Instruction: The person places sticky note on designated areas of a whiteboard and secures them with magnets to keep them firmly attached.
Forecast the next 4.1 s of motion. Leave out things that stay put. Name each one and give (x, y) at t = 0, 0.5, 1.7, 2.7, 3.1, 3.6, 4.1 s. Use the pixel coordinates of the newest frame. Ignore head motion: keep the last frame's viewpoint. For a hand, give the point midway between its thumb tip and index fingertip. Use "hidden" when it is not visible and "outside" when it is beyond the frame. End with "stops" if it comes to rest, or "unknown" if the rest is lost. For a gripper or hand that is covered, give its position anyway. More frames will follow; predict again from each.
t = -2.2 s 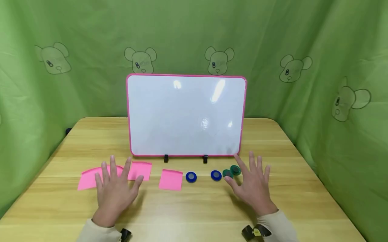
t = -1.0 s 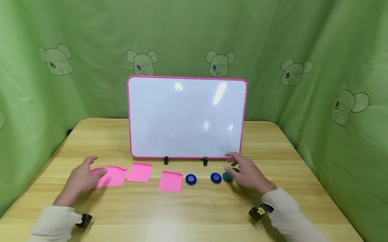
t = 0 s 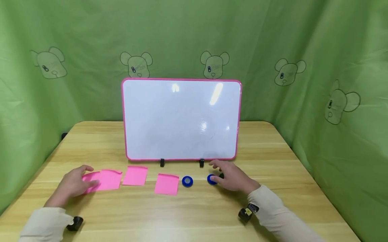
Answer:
pink sticky note: (91, 181) (92, 180) (91, 180) (90, 169) (84, 163) (90, 156) (96, 156)
round blue magnet: (212, 179) (213, 179) (213, 179) (214, 175) (215, 171) (213, 167) (214, 164)
left hand: (107, 174) (108, 176) (101, 174) (95, 168) (89, 163) (93, 160) (100, 159)
right hand: (219, 170) (218, 175) (219, 179) (219, 174) (220, 171) (219, 166) (220, 163)

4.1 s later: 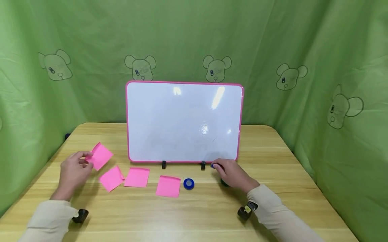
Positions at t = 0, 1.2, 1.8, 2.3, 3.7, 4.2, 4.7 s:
pink sticky note: (99, 156) (106, 147) (113, 144) (115, 143) (126, 132) (131, 129) (136, 127)
round blue magnet: (215, 166) (213, 154) (208, 148) (206, 141) (201, 130) (197, 127) (194, 124)
left hand: (103, 160) (110, 153) (115, 150) (117, 147) (127, 138) (134, 133) (137, 130)
right hand: (221, 165) (219, 154) (215, 150) (214, 143) (209, 132) (205, 128) (203, 125)

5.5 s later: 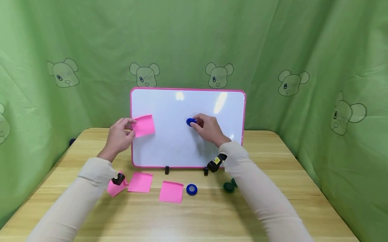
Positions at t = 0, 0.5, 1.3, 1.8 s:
pink sticky note: (144, 126) (148, 121) (152, 116) (153, 114)
round blue magnet: (192, 122) (185, 118) (179, 115) (177, 112)
left hand: (145, 127) (150, 120) (154, 114) (156, 112)
right hand: (201, 123) (195, 119) (190, 115) (189, 112)

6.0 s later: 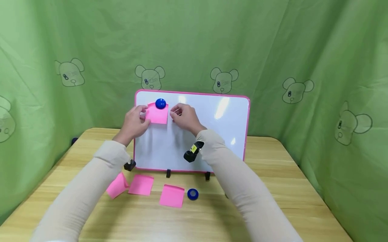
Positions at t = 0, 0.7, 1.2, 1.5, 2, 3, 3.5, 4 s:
left hand: (159, 114) (152, 131) (144, 148) (141, 154) (139, 163) (133, 172) (130, 178) (131, 183)
right hand: (180, 113) (203, 130) (219, 151) (223, 162) (216, 176) (203, 188) (200, 192) (200, 193)

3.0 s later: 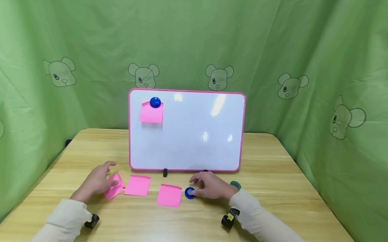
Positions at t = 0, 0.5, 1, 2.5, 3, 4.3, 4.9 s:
pink sticky note: (113, 186) (114, 186) (114, 185) (114, 184) (114, 177) (118, 167) (124, 161)
round blue magnet: (190, 193) (190, 192) (191, 192) (192, 191) (192, 186) (196, 173) (197, 166)
left hand: (128, 172) (126, 179) (126, 184) (121, 178) (122, 172) (124, 162) (129, 158)
right hand: (200, 186) (198, 191) (197, 192) (199, 192) (199, 186) (202, 173) (202, 167)

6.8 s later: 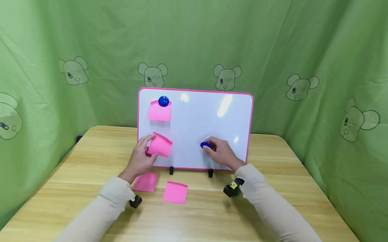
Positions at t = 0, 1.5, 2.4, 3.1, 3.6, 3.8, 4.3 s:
pink sticky note: (160, 145) (176, 132) (184, 126) (188, 119) (190, 118) (190, 116) (191, 114)
round blue magnet: (206, 145) (201, 127) (197, 121) (194, 112) (194, 107) (194, 107) (194, 104)
left hand: (167, 144) (183, 128) (191, 122) (194, 116) (196, 114) (196, 113) (197, 110)
right hand: (213, 146) (210, 126) (205, 120) (206, 112) (205, 107) (205, 107) (205, 103)

